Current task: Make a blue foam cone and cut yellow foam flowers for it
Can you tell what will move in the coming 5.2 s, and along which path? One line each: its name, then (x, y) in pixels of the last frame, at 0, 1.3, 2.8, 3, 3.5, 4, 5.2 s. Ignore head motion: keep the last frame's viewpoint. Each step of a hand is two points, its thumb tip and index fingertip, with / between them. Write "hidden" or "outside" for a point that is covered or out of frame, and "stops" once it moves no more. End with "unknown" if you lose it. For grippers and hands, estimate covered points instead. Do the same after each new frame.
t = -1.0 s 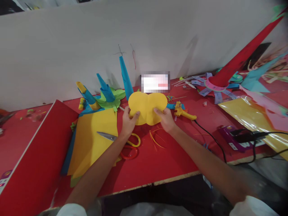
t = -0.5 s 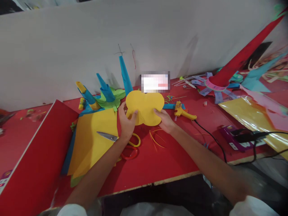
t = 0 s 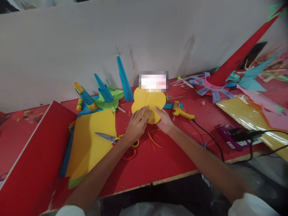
yellow foam four-petal flower cutout: (149, 105) (149, 105) (144, 108) (142, 109) (142, 109) (139, 108) (140, 107)
left hand: (146, 120)/(152, 111) (145, 120)/(150, 109) (132, 108)/(130, 114) (131, 108)/(128, 116) (131, 108)/(127, 115) (126, 107)/(124, 115) (130, 108)/(129, 110)

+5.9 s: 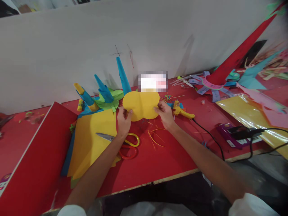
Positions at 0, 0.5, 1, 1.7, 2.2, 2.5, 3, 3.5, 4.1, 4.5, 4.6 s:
yellow foam four-petal flower cutout: (141, 106) (142, 109) (144, 113) (142, 109) (141, 111) (144, 110) (142, 110) (147, 111) (144, 112) stops
left hand: (132, 109)/(129, 108) (130, 109)/(128, 109) (134, 111)/(131, 111) (133, 109)/(133, 106) (132, 108)/(130, 107) (138, 111)/(132, 107) (128, 107)/(128, 107) (143, 116)/(140, 107) (139, 112)/(136, 113) (138, 110)/(134, 104) (138, 111)/(136, 106)
right hand: (153, 107)/(155, 106) (153, 107)/(155, 107) (155, 107)/(155, 108) (152, 107)/(151, 105) (150, 110)/(149, 108) (151, 109)/(151, 108) (149, 110)/(151, 108) (148, 110)/(148, 108) (145, 115)/(144, 111) (147, 113)/(146, 103) (147, 113)/(146, 105)

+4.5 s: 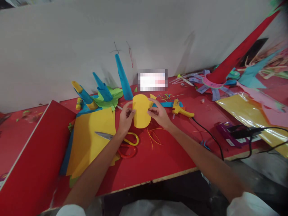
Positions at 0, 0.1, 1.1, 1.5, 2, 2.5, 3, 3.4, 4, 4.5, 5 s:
yellow foam four-petal flower cutout: (142, 111) (142, 111) (143, 111) (144, 111) (143, 110) (142, 108) (143, 107) (140, 110) (140, 113) (143, 115) (141, 117)
left hand: (137, 109)/(133, 103) (137, 110)/(135, 105) (138, 110)/(135, 111) (141, 112)/(135, 113) (142, 113)/(138, 114) (140, 111)/(139, 114) (141, 112)/(141, 119) (144, 115)/(141, 120) (141, 112)/(137, 114) (144, 116)/(141, 113) (139, 111)/(138, 114)
right hand: (146, 111)/(146, 102) (146, 112)/(145, 104) (148, 109)/(151, 112) (144, 113)/(145, 109) (145, 111)/(146, 109) (146, 110)/(148, 111) (146, 110)/(150, 118) (148, 109)/(151, 113) (148, 109)/(149, 113) (150, 109)/(149, 111) (145, 112)/(145, 114)

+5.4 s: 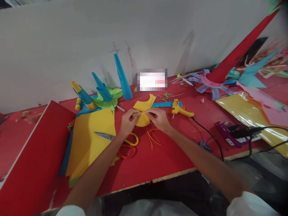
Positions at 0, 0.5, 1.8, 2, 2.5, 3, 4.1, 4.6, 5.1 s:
yellow foam four-petal flower cutout: (142, 118) (142, 119) (110, 90) (110, 84) (132, 88) (143, 107) (119, 79) (128, 87) (129, 87)
scissors with yellow and red handles: (118, 141) (118, 141) (123, 132) (135, 117) (152, 110) (159, 105) (146, 114) stops
left hand: (141, 113)/(140, 115) (141, 113)/(139, 114) (109, 92)/(112, 97) (109, 87)/(111, 89) (129, 87)/(125, 90) (145, 110)/(139, 111) (125, 90)/(120, 99) (130, 97)/(124, 106) (131, 97)/(127, 107)
right hand: (145, 113)/(144, 115) (146, 112)/(145, 114) (127, 136)/(123, 130) (138, 122)/(138, 116) (146, 116)/(148, 121) (147, 113)/(152, 116) (146, 121)/(146, 123) (143, 123)/(148, 124) (143, 123)/(149, 124)

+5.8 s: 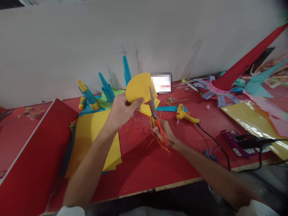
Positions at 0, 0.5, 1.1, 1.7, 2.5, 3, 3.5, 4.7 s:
yellow foam four-petal flower cutout: (140, 88) (138, 89) (134, 94) (136, 94) (137, 95) (138, 95) (138, 95) (140, 98)
left hand: (143, 99)/(138, 109) (142, 94)/(138, 99) (138, 96)/(133, 96) (138, 93)/(134, 95) (140, 93)/(137, 94) (141, 93)/(136, 95) (142, 94)/(136, 94) (145, 95)/(139, 102)

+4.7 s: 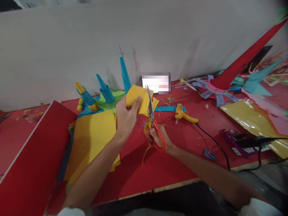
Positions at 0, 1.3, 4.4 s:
yellow foam four-petal flower cutout: (138, 99) (149, 112) (136, 89)
scissors with yellow and red handles: (152, 119) (168, 115) (149, 120)
left hand: (142, 96)/(137, 103) (154, 118)/(148, 107) (136, 100)/(130, 89)
right hand: (151, 129)/(150, 135) (152, 121)/(157, 127) (144, 130)/(150, 131)

